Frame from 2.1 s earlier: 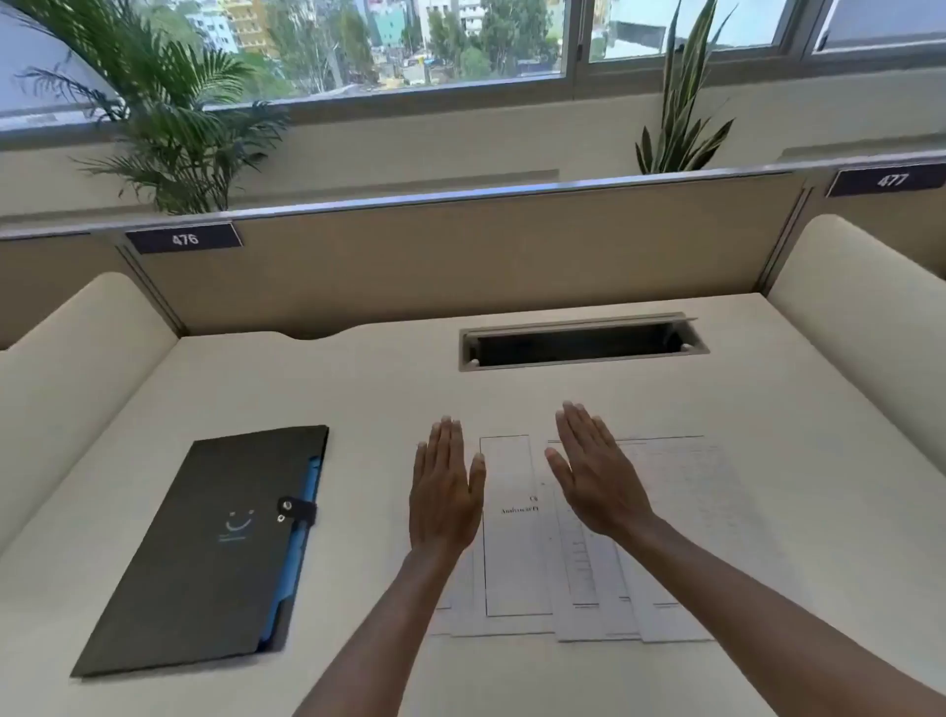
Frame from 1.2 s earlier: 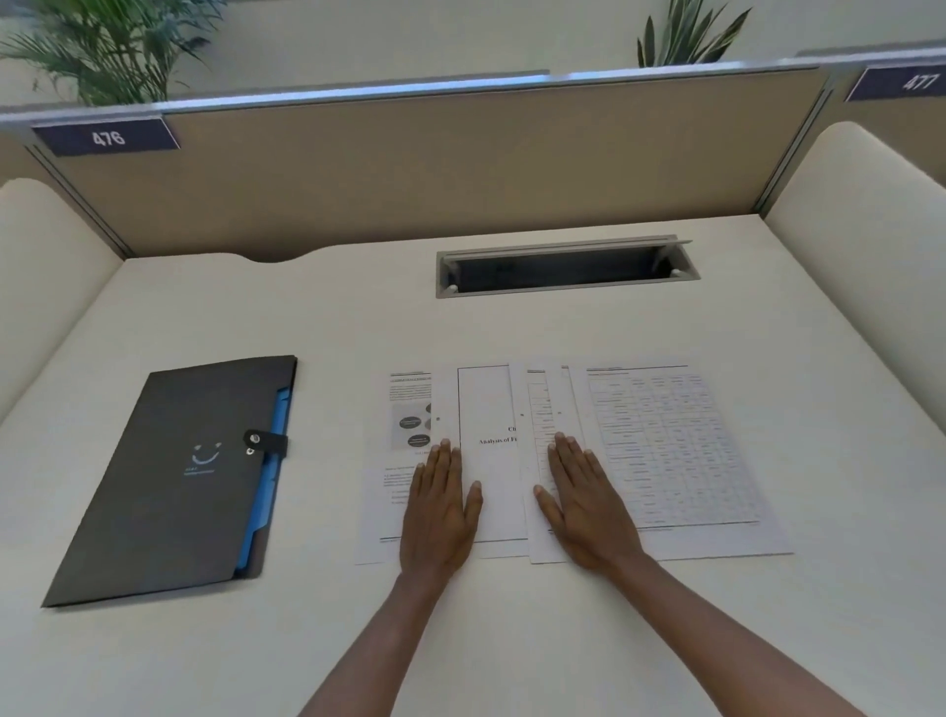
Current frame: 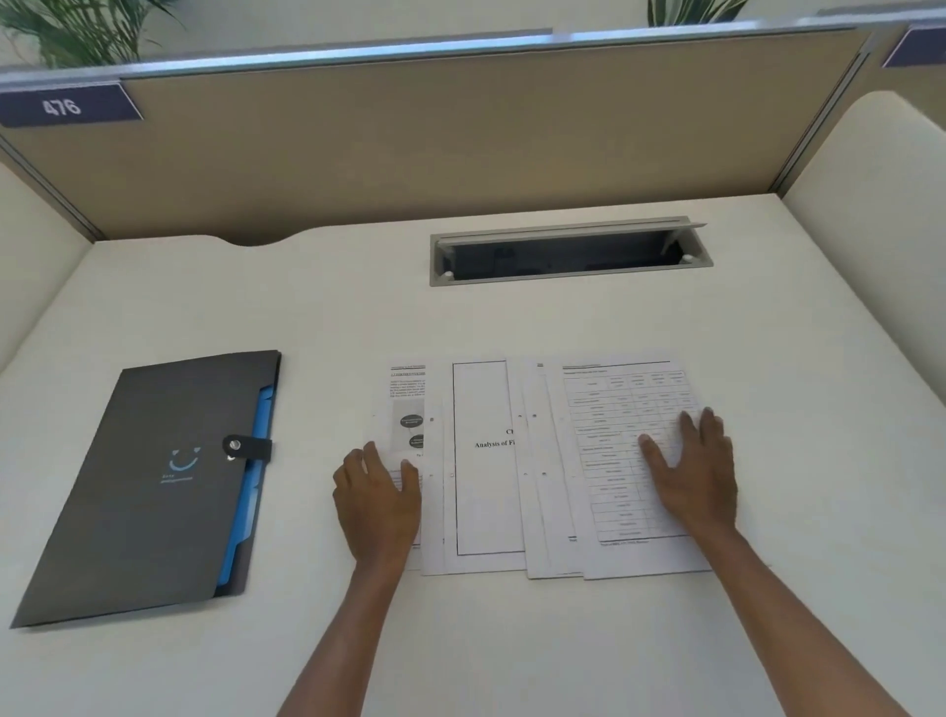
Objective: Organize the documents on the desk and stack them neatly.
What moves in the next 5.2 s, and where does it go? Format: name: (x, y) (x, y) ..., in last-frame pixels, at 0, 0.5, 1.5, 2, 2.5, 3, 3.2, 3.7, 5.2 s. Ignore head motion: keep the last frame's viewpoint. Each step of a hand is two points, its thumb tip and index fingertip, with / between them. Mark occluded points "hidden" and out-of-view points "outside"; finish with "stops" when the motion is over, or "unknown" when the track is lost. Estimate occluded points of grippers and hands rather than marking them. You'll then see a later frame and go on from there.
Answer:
stack of printed white papers: (547, 464) (520, 467) (478, 470) (471, 470) (481, 470) (478, 480) (478, 477) (457, 396) (474, 357)
left hand: (405, 467)/(371, 451) (400, 466)/(373, 452) (395, 451)/(375, 436) (418, 446)/(395, 438) (416, 450)/(414, 463) (410, 453)/(413, 455) (411, 452)/(413, 454) (392, 400)/(392, 397) (427, 381)/(421, 359)
right hand: (648, 439)/(688, 417) (584, 443)/(636, 422) (500, 436)/(555, 421) (493, 432)/(540, 415) (531, 422)/(553, 420) (537, 408)/(566, 427) (530, 421)/(571, 421) (526, 384)/(519, 365) (507, 374)/(507, 337)

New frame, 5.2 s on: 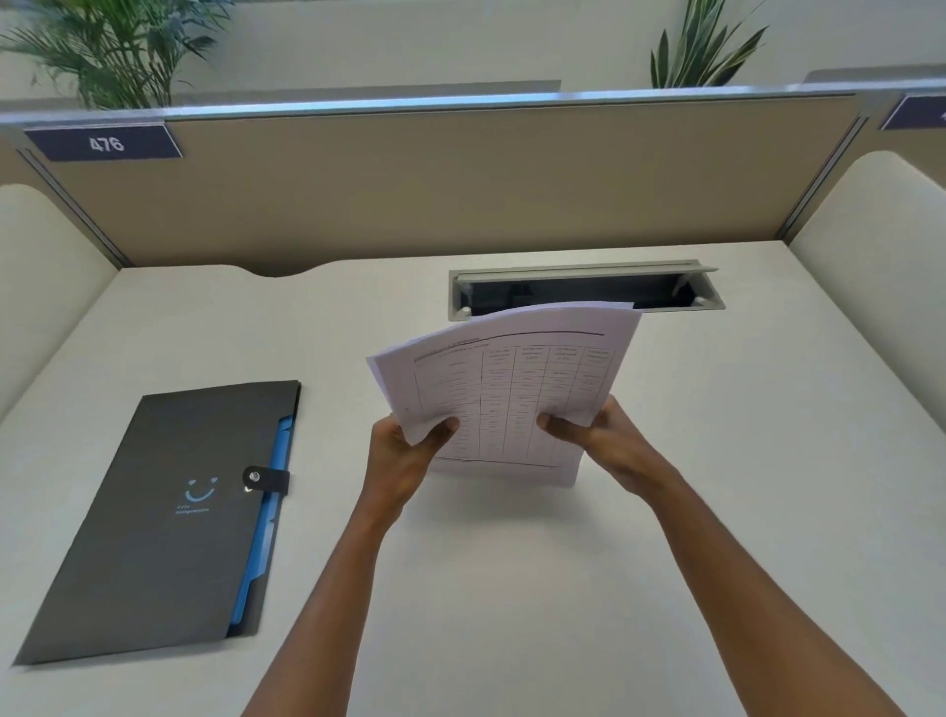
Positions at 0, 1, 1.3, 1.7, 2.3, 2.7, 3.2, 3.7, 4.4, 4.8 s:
stack of printed white papers: (504, 396) (508, 470) (506, 405) (516, 415) (521, 412) (519, 439) (516, 511) (515, 516) stops
left hand: (454, 418)/(449, 396) (460, 452)/(457, 447) (454, 420)/(456, 408) (476, 440)/(461, 401) (486, 439)/(472, 400) (491, 453)/(481, 424) (459, 483)/(451, 474) (435, 480)/(440, 475) (427, 486)/(435, 498) (430, 485)/(431, 500)
right hand: (535, 414)/(535, 377) (541, 440)/(531, 434) (556, 406)/(542, 393) (551, 420)/(554, 379) (553, 427)/(559, 384) (562, 430)/(552, 416) (561, 483)/(569, 472) (569, 478)/(571, 456) (583, 481)/(582, 487) (591, 480)/(601, 496)

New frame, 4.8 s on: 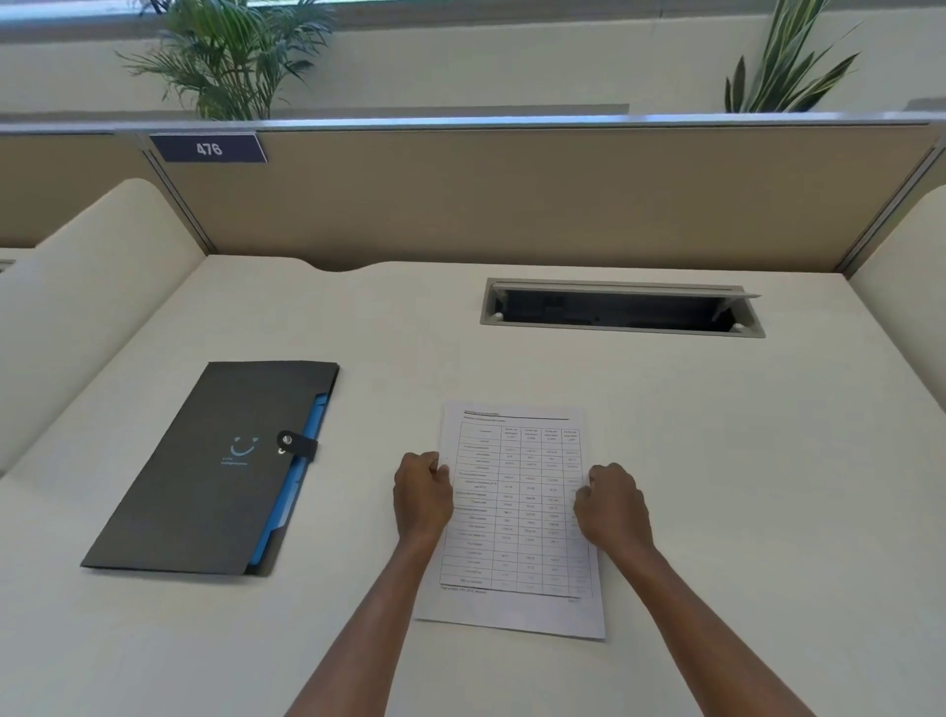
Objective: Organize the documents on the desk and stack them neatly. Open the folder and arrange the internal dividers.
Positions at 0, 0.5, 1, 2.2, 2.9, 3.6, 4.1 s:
black expanding folder with blue dividers: (226, 463) (226, 463) (215, 464) (243, 472) (334, 464) (322, 450) (334, 454)
left hand: (438, 470)/(436, 483) (362, 456)/(369, 445) (283, 460)/(253, 438) (317, 469)/(279, 477) (307, 405)/(273, 424) (297, 401)/(304, 419) (285, 399)/(284, 367)
right hand: (593, 487)/(597, 501) (513, 446)/(509, 441) (340, 462)/(354, 446) (340, 449)/(344, 448) (454, 430)/(436, 427) (338, 377)/(378, 348) (384, 420)/(386, 420)

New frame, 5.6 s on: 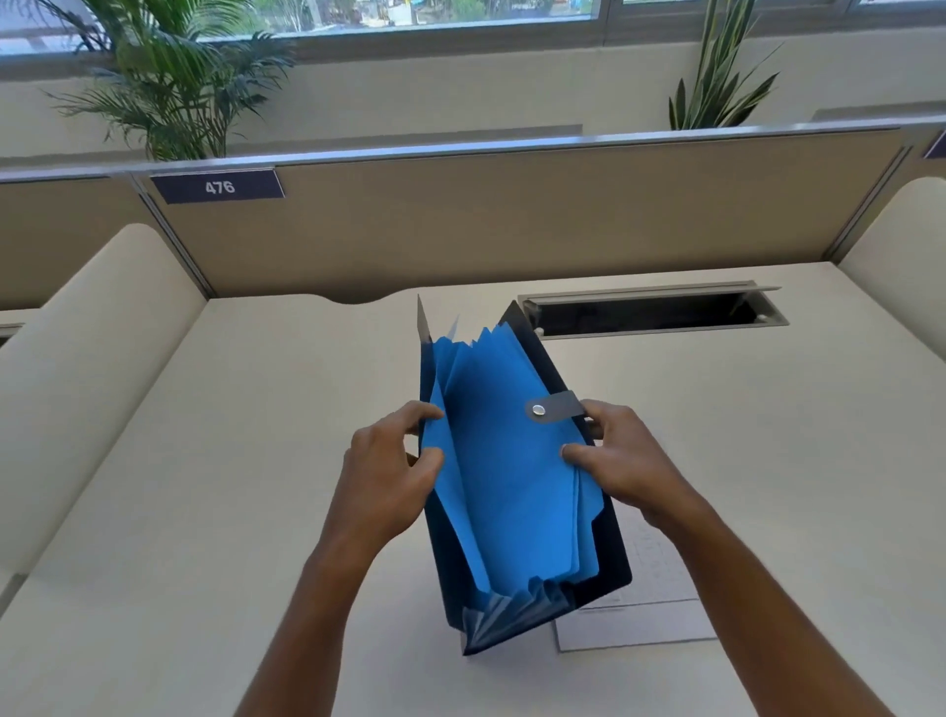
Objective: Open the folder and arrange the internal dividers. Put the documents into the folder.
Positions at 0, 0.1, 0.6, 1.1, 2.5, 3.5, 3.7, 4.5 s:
stack of printed white papers: (639, 535) (639, 535) (639, 535) (639, 535) (632, 522) (626, 526) (620, 523) (649, 457)
black expanding folder with blue dividers: (508, 485) (515, 485) (515, 484) (523, 479) (538, 483) (530, 479) stops
left hand: (428, 451)/(444, 411) (435, 452)/(452, 422) (453, 452)/(473, 420) (457, 450)/(475, 415) (480, 445)/(493, 407) stops
right hand: (566, 447)/(551, 412) (565, 447)/(562, 400) (548, 393)/(540, 381) (576, 388)/(566, 384) (644, 515)/(690, 494) (676, 509)/(690, 498) (670, 513)/(671, 510) (707, 450)/(684, 445)

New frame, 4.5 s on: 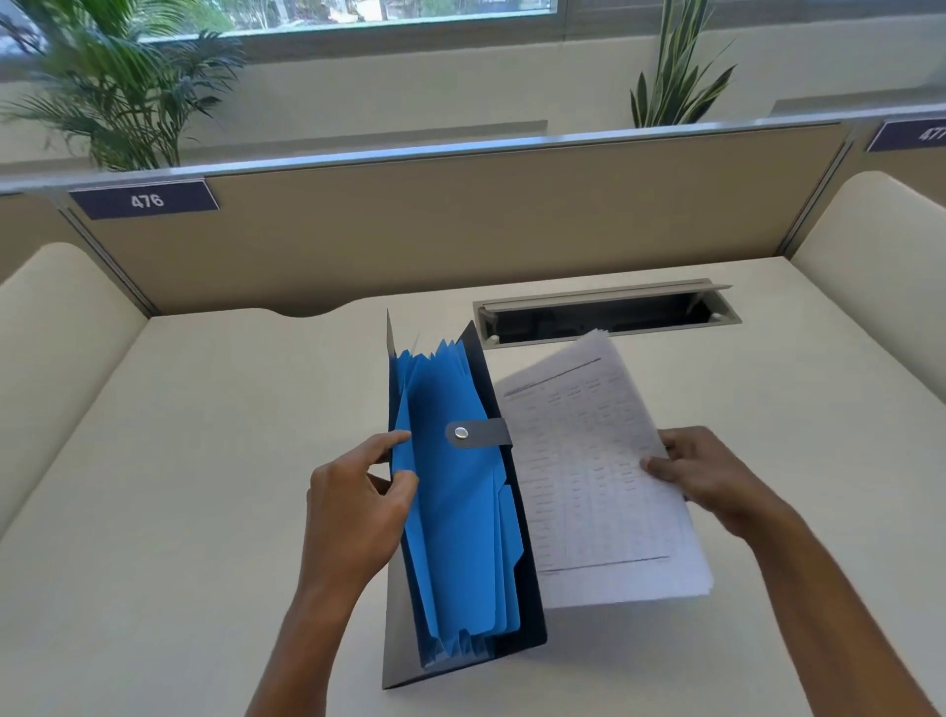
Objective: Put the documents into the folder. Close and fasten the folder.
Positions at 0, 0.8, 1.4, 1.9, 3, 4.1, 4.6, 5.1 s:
stack of printed white papers: (584, 476) (590, 371) (559, 453) (528, 453) (452, 487) (448, 486) (489, 493) hidden
black expanding folder with blue dividers: (455, 510) (449, 526) (438, 524) (429, 526) (455, 510) (456, 504) (475, 509) (470, 525)
left hand: (402, 472)/(411, 429) (426, 461)/(428, 417) (425, 450)/(420, 411) (419, 454)/(408, 412) (409, 461)/(411, 414) (400, 458)/(396, 413) (459, 455)/(454, 417) (540, 479)/(513, 450)
right hand: (647, 463)/(625, 459) (694, 341)/(663, 325) (624, 404)/(592, 409) (589, 397)/(560, 409) (466, 441)/(465, 439) (502, 451)/(526, 377) (510, 455)/(505, 425) (563, 455)/(545, 452)

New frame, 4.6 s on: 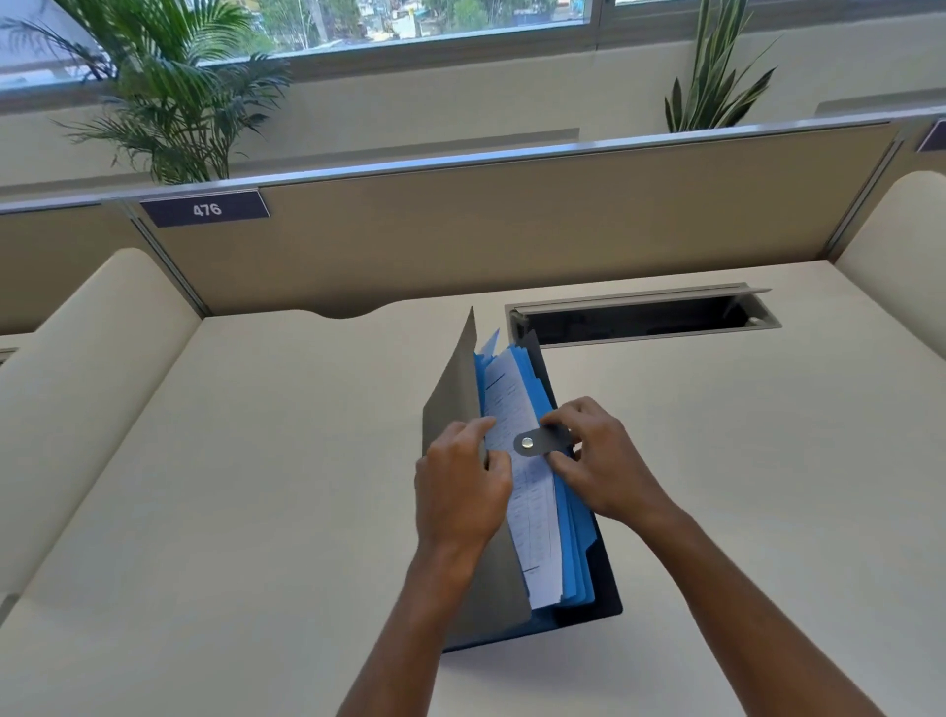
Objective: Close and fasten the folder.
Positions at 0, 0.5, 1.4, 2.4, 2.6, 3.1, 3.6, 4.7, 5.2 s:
black expanding folder with blue dividers: (510, 500) (503, 516) stops
left hand: (495, 446)/(491, 411) (573, 473)/(546, 445) (562, 545)/(535, 500) (563, 547)/(535, 499) (563, 546)/(535, 498) (562, 546)/(535, 499) (561, 546)/(536, 492) (556, 525)/(544, 490) (439, 527)/(403, 521)
right hand: (544, 449)/(540, 420) (596, 453)/(578, 449) (575, 495)/(563, 470) (548, 486)/(557, 484) (549, 487)/(561, 486) (555, 488)/(561, 486) (552, 490)/(561, 486) (548, 490)/(576, 461) (564, 507)/(585, 505)

